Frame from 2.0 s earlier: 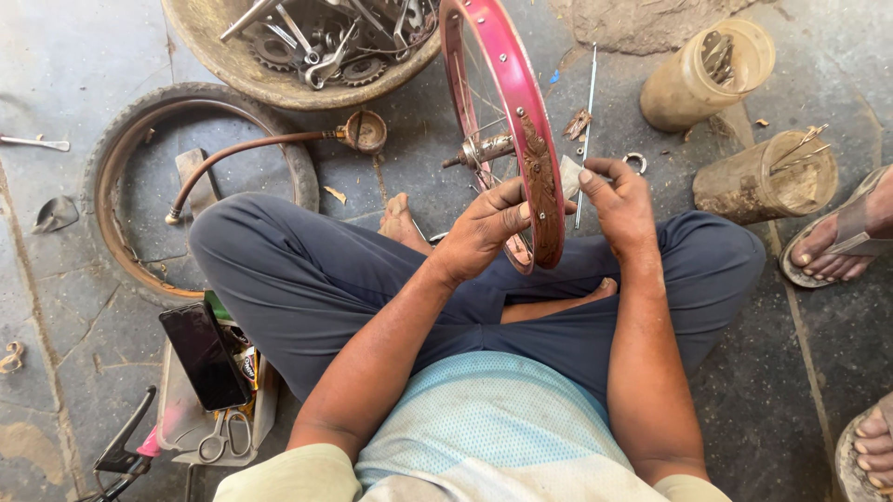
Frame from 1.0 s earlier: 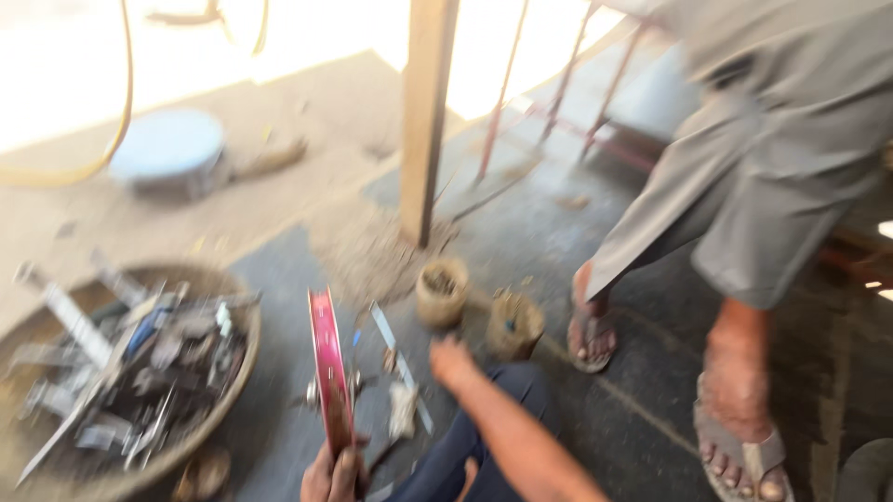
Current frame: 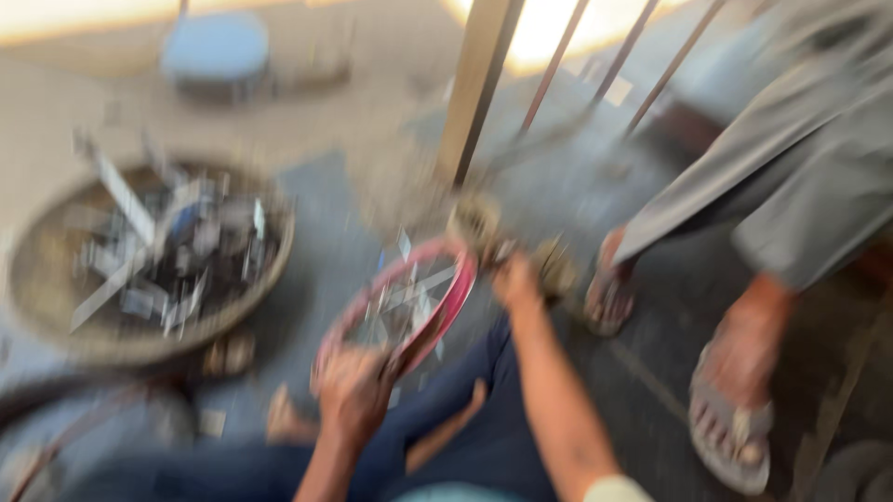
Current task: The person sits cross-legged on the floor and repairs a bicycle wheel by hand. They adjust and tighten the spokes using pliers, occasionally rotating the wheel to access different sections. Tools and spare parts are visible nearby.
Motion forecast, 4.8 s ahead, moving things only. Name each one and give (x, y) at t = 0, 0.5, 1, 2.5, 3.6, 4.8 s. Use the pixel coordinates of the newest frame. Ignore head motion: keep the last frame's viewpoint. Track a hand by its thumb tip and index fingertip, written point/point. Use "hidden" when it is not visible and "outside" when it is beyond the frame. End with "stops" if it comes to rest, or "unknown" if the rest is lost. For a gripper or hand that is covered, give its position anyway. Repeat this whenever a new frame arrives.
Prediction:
pink spoked bicycle wheel: (395, 318) (378, 288) (367, 286) (382, 293) stops
ring-shaped metal spoke wrench: (478, 272) (512, 234) (420, 289) (389, 355) (405, 355) (402, 358)
left hand: (395, 362)/(389, 356) (413, 349)/(407, 338) (417, 360)/(392, 311) (379, 333)/(362, 314) (381, 330)/(368, 312) (372, 331)/(369, 314)
right hand: (509, 238)/(503, 226) (514, 231)/(507, 212) (434, 289)/(425, 281) (397, 363)/(410, 345) (422, 352)/(417, 346) (420, 355)/(416, 352)

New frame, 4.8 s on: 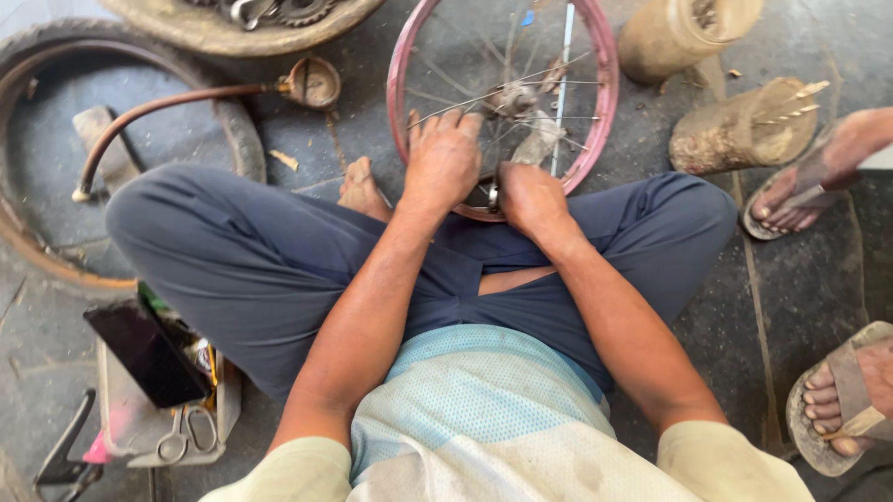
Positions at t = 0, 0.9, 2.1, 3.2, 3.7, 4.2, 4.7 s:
pink spoked bicycle wheel: (502, 95) (502, 103) (499, 103) (496, 108) (501, 114) (501, 107) (494, 93)
ring-shaped metal spoke wrench: (494, 192) (484, 195) (484, 190) (486, 194) (489, 194) (605, 111) (588, 165)
left hand: (470, 145)/(474, 121) (468, 145)/(472, 120) (476, 141)/(470, 114) (479, 160)/(465, 131) (482, 158)/(469, 127) (489, 159)/(468, 111) (493, 146)/(470, 130)
right hand: (509, 188)/(505, 180) (491, 189)/(495, 179) (478, 191)/(488, 189) (482, 207)/(491, 195) (488, 199)/(506, 190) (614, 112)/(611, 113) (599, 149)/(607, 145)

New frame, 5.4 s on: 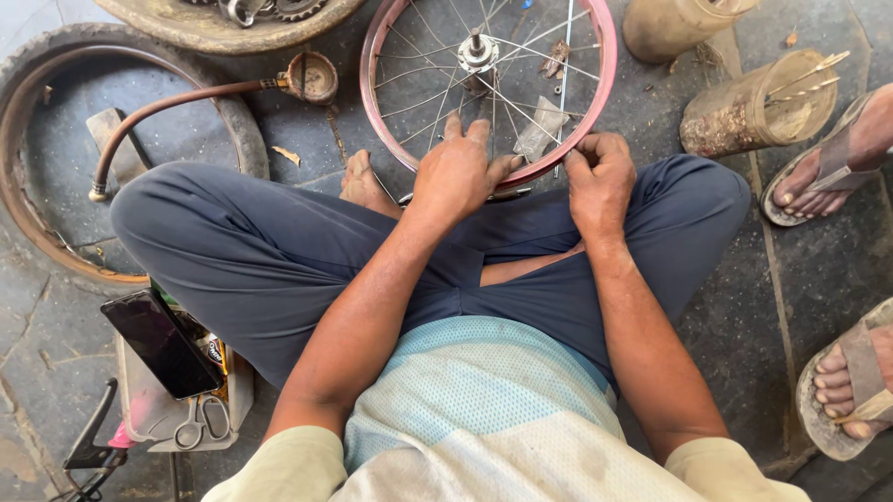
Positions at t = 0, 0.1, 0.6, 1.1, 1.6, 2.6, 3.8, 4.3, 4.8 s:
pink spoked bicycle wheel: (487, 67) (488, 66) (489, 67) (490, 69) (487, 71) (480, 75) (508, 59) (508, 57) (513, 46)
left hand: (517, 158)/(480, 129) (518, 161)/(482, 130) (516, 161)/(487, 122) (515, 165)/(489, 127) (512, 165)/(489, 133) (508, 163)/(489, 133) (530, 151)/(509, 128) stops

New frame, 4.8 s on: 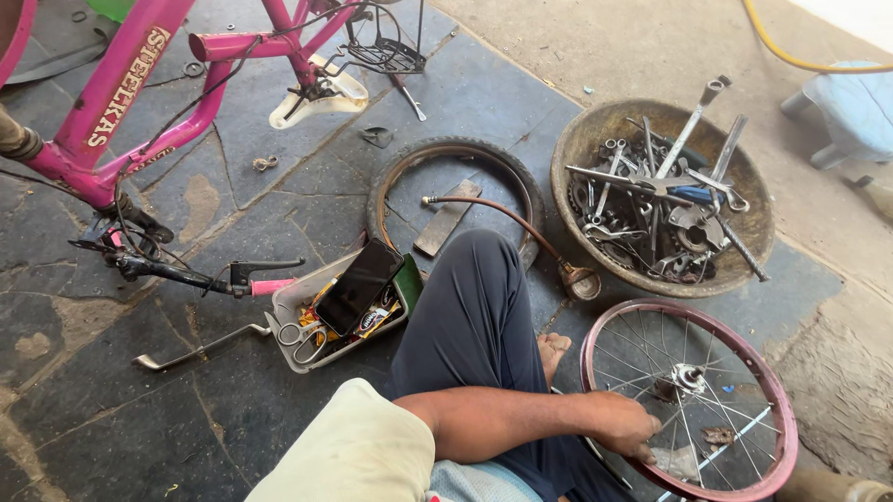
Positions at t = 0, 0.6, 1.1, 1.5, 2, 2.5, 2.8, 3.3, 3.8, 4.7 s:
pink spoked bicycle wheel: (688, 397) (676, 401) (655, 391) (661, 394) (664, 390) (665, 389) (665, 388) (665, 387) (664, 395) (652, 404)
left hand: (650, 465)/(641, 437) (639, 475)/(628, 445) (619, 458)/(618, 428) (627, 462)/(624, 433) (609, 471)/(607, 437) (614, 468)/(610, 437) (611, 465)/(609, 436) (610, 465)/(606, 436) (622, 457)/(630, 427) (732, 488)/(787, 459)
right hand: (706, 473)/(712, 474) (689, 498)/(688, 500) (667, 489)/(679, 496) (674, 498)/outside (673, 501)/outside (676, 497)/(685, 497) (682, 497)/(689, 499) (676, 496)/(685, 500) (678, 492)/(691, 497) outside

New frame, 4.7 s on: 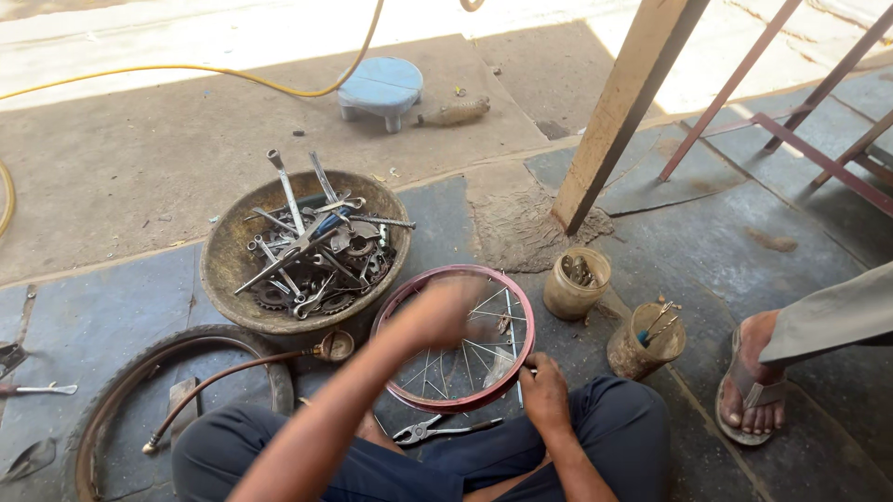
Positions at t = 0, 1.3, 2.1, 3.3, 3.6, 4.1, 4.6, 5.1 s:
pink spoked bicycle wheel: (452, 339) (439, 295) (424, 297) (418, 298) (415, 296) (416, 299) stops
left hand: (495, 338)/(496, 289) (474, 361)/(471, 327) (456, 352)/(457, 325) stops
right hand: (524, 366)/(528, 359) (592, 235)/(591, 232) (567, 258)/(568, 260) (563, 264)/(565, 267) (565, 264)/(566, 266) (562, 260)/(563, 264) stops

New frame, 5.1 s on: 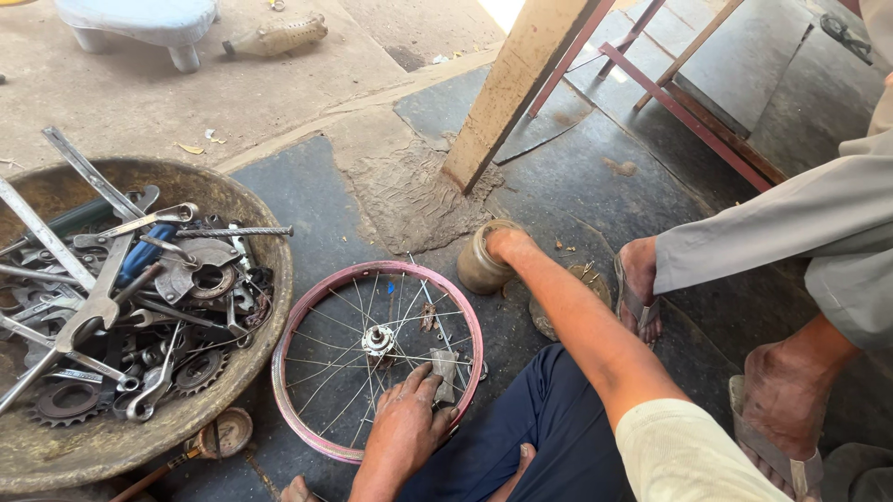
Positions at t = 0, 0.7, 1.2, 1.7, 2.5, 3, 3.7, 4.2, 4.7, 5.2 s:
pink spoked bicycle wheel: (378, 361) (380, 359) (390, 351) (409, 343) (413, 341) (417, 339) (415, 343) (422, 372) (469, 423) (455, 442)
small metal spoke nipples: hidden hidden (523, 238) (532, 231) (533, 228) hidden hidden hidden (535, 440) (514, 453)
left hand: (452, 414)/(437, 371) (452, 411)/(439, 370) (460, 406)/(447, 368) (472, 401)/(458, 369) (479, 403)/(462, 370) (486, 409)/(469, 371) (488, 403)/(467, 355) (509, 464)/(489, 389) outside/(496, 440) outside/(479, 431)
right hand: (494, 246)/(494, 248) (509, 240)/(513, 237) (532, 225)/(526, 223) (551, 222)/(532, 215) (537, 232)/(532, 211) (534, 222)/(533, 219) (546, 276)/(539, 272) (526, 364)/(523, 357) (545, 446)/(545, 438) (525, 456)/(528, 453)

